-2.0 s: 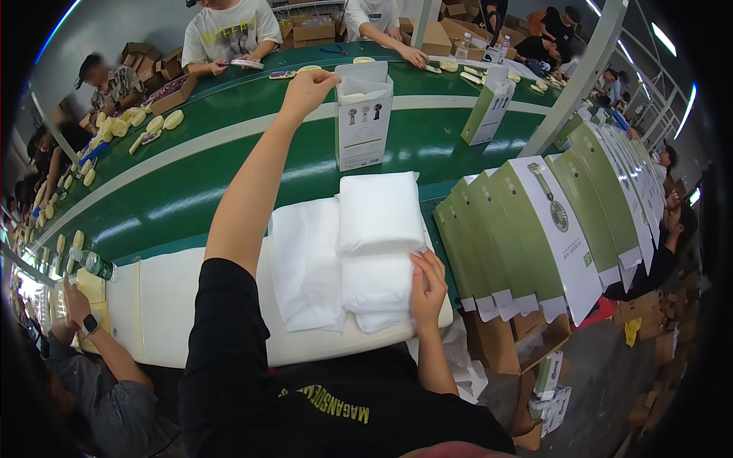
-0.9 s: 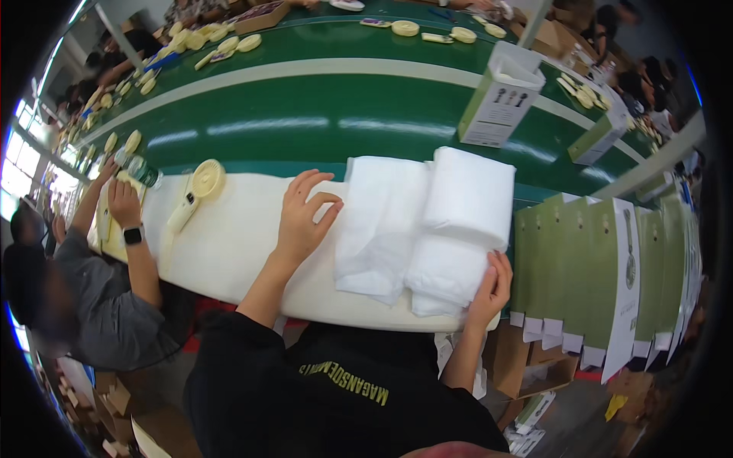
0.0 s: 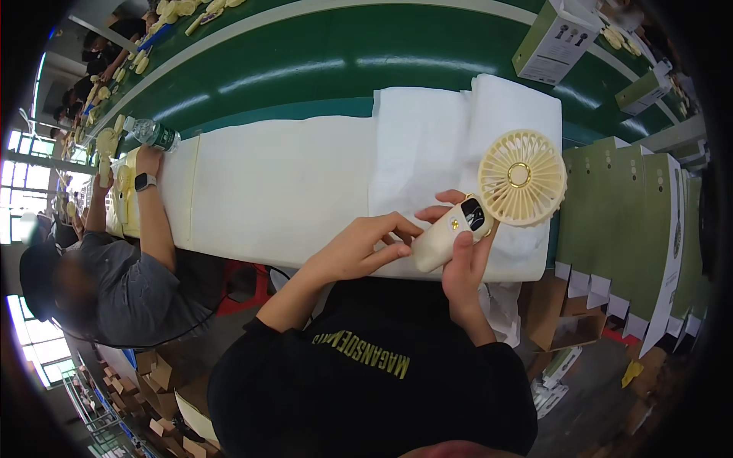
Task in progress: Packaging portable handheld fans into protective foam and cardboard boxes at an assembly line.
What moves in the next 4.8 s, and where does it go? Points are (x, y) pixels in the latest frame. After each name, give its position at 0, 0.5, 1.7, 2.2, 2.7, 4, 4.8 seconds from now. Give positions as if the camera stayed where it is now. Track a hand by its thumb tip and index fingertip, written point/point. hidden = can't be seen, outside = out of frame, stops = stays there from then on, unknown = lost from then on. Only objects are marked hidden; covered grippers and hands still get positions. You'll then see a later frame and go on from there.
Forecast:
cream handheld fan: (493, 200) (497, 260) (581, 248) (573, 326) (678, 271) hidden hidden
white foam sleeve: hidden (418, 203) (527, 267) (563, 318) (668, 274) (514, 6) hidden
green and white fan box: (653, 240) (653, 240) (653, 240) (654, 253) (612, 124) (509, 31) (542, 29)
left hand: (402, 241)/(399, 230) (424, 213)/(417, 215) (465, 297)/(479, 279) (630, 268)/(665, 285) (554, 150)/(590, 104) (489, 38)/(481, 13) (420, 184)/(431, 159)
right hand: (465, 230)/(473, 187) (506, 283)/(464, 257) (500, 269)/(529, 296) (577, 333)/(598, 330) unknown

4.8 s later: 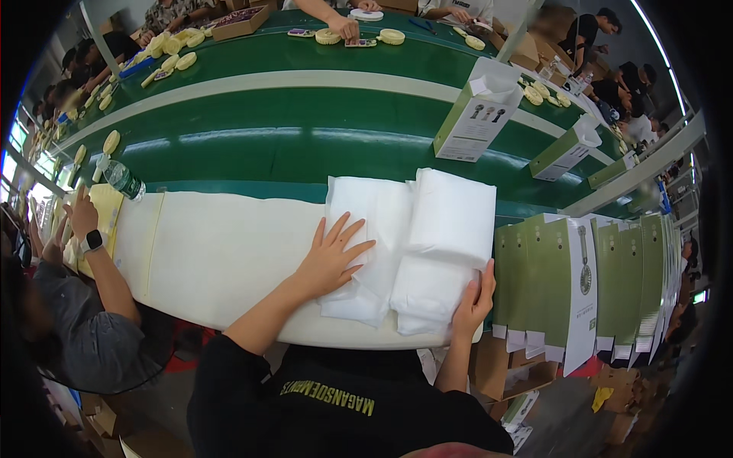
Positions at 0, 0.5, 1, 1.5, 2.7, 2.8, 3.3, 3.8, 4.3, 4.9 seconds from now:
cream handheld fan: hidden hidden (157, 240) (171, 215) (420, 324) (412, 331) (381, 323) (438, 277) (518, 379) (568, 396)
white foam sleeve: hidden hidden hidden hidden (367, 285) (366, 284) (354, 273) (445, 220) (521, 374) (572, 395)
green and white fan box: (569, 289) (569, 289) (569, 289) (569, 289) (569, 289) (569, 289) (569, 289) (569, 289) (569, 289) (554, 235)
left hand: (359, 267)/(369, 244) (349, 253)/(352, 247) (194, 225)/(193, 202) (163, 242)/(167, 234) (359, 296)/(361, 292) (356, 296)/(358, 293) (362, 286)/(369, 295) (401, 320)/(400, 281) (500, 368)/(515, 352) (513, 252)/(558, 229)
right hand: (472, 282)/(488, 261) (480, 285)/(483, 279) (494, 285)/(487, 291) (493, 292)/(481, 292) (439, 328)/(409, 319) (438, 333)/(404, 324) (391, 344)/(377, 309) (424, 304)/(451, 278) (481, 363)/(528, 343) (621, 376)/(619, 365)

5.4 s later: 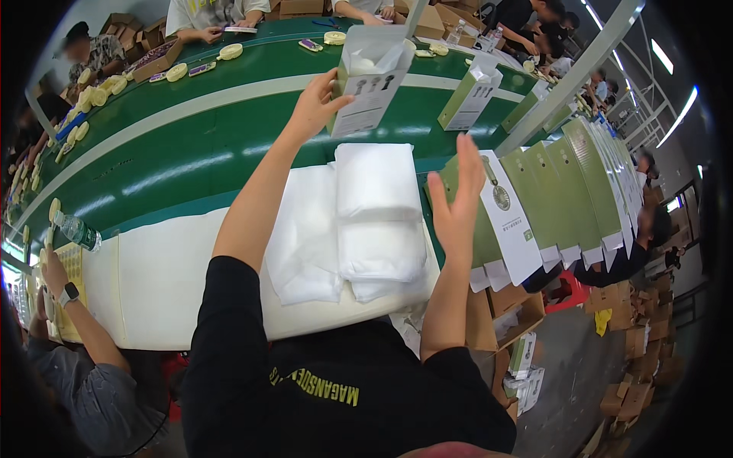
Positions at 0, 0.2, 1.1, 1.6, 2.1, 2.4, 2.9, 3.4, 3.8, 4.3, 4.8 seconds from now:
green and white fan box: (369, 86) (364, 94) (448, 97) stops
cream handheld fan: hidden hidden (133, 266) (191, 221) (384, 255) (380, 285) (327, 276) (341, 201) (496, 302) (536, 327) (435, 86)
white foam sleeve: hidden hidden hidden hidden (308, 273) (316, 270) (308, 245) (342, 211) (498, 298) (541, 330) (445, 84)
green and white fan box: (498, 218) (498, 218) (498, 218) (498, 218) (498, 218) (498, 218) (498, 218) (498, 218) (498, 218) (488, 210) (423, 88)
left hand: (354, 98)/(344, 69) (344, 100)/(330, 76) (133, 303)/(120, 284) (180, 273)/(198, 266) (317, 291)/(308, 283) (312, 279)/(308, 280) (293, 259)/(291, 256) (347, 275)/(338, 249) (476, 320)/(489, 307) (479, 249)/(511, 239) (409, 112)/(407, 65)
right hand: (434, 175)/(459, 141) (417, 226)/(431, 200) (424, 235)/(426, 221) (397, 259)/(404, 233) (400, 265)/(380, 246) (402, 290)/(366, 280) (338, 296)/(342, 255) (369, 286)/(376, 264) (455, 311)/(499, 295) (584, 332)/(573, 305) (468, 224)/(511, 196)

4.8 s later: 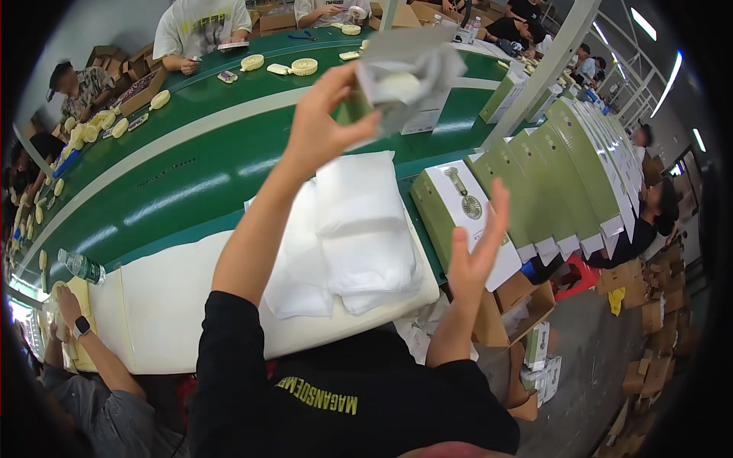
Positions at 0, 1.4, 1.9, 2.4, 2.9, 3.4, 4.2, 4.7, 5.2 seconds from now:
green and white fan box: (389, 89) (324, 103) stops
cream handheld fan: hidden hidden (122, 289) (126, 285) (148, 252) (316, 264) (249, 318) (252, 265) (296, 247)
white foam sleeve: hidden hidden hidden hidden hidden (275, 291) (248, 276) (249, 255) (314, 255)
left hand: (375, 119)/(366, 69) (332, 250)/(329, 254) (323, 254)/(320, 255) (139, 321)/(119, 311) (143, 292)/(162, 286) (290, 316)/(284, 309) (236, 281)/(241, 289) (284, 327)/(269, 305) (282, 319)/(284, 289)
right hand: (453, 228)/(497, 194) (414, 256)/(415, 237) (414, 257)/(414, 239) (411, 254)/(412, 237) (382, 280)/(382, 260) (345, 272)/(338, 247) (283, 345)/(279, 304) (282, 300)/(286, 262) (321, 329)/(325, 316)

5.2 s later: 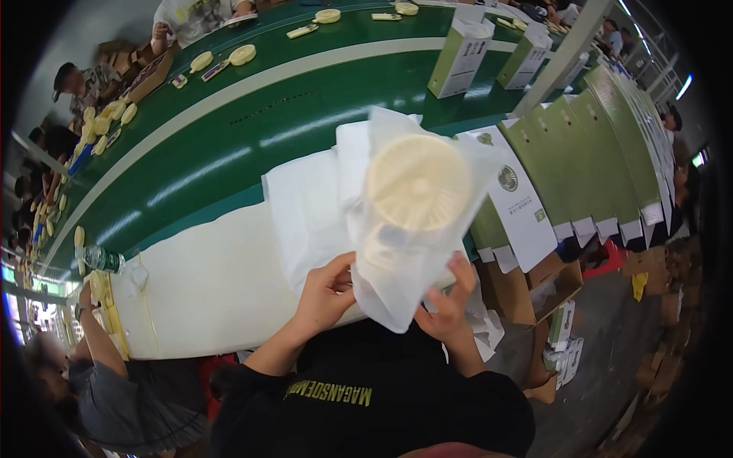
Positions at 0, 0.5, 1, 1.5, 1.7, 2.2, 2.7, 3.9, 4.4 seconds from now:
cream handheld fan: (407, 212) (550, 316) (593, 266) (332, 6) hidden hidden hidden hidden hidden
white foam sleeve: (410, 218) (540, 315) (601, 268) (341, 9) (376, 13) hidden hidden hidden hidden
green and white fan box: (510, 197) (519, 189) (559, 191) (372, 63) (379, 57) (372, 61) stops
left hand: (371, 287)/(373, 255) (486, 231)/(526, 217) (475, 213)/(530, 184) (354, 53)/(338, 31) (365, 58)/(347, 36) (324, 151)/(332, 145) (362, 243)/(363, 239) (360, 252)/(361, 244) (357, 265)/(361, 259)
right hand: (417, 295)/(429, 283) (554, 314)/(578, 310) (628, 281)/(629, 240) (433, 219)/(444, 196) (436, 220)/(442, 202) (451, 216)/(450, 203) (461, 218)/(454, 210) (467, 218)/(459, 210) (458, 223)/(451, 216)

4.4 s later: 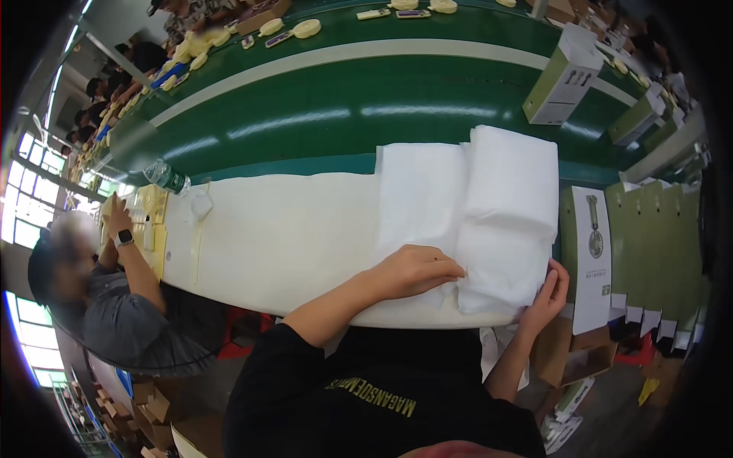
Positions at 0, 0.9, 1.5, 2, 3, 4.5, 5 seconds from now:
cream handheld fan: hidden hidden hidden hidden (235, 193) (436, 301) (494, 253)
white foam sleeve: hidden hidden hidden hidden hidden (409, 241) (499, 226)
left hand: (451, 281)/(459, 276) (440, 259)/(448, 239) (445, 266)/(453, 237) (446, 266)/(455, 238) (225, 240)/(237, 234) (421, 267)/(425, 267) (452, 310)/(448, 287)
right hand: (555, 272)/(551, 262) (552, 272)/(547, 262) (552, 272)/(548, 262) (555, 270)/(551, 260) (561, 272)/(558, 259) (453, 325)/(423, 299) (472, 292)/(495, 260)

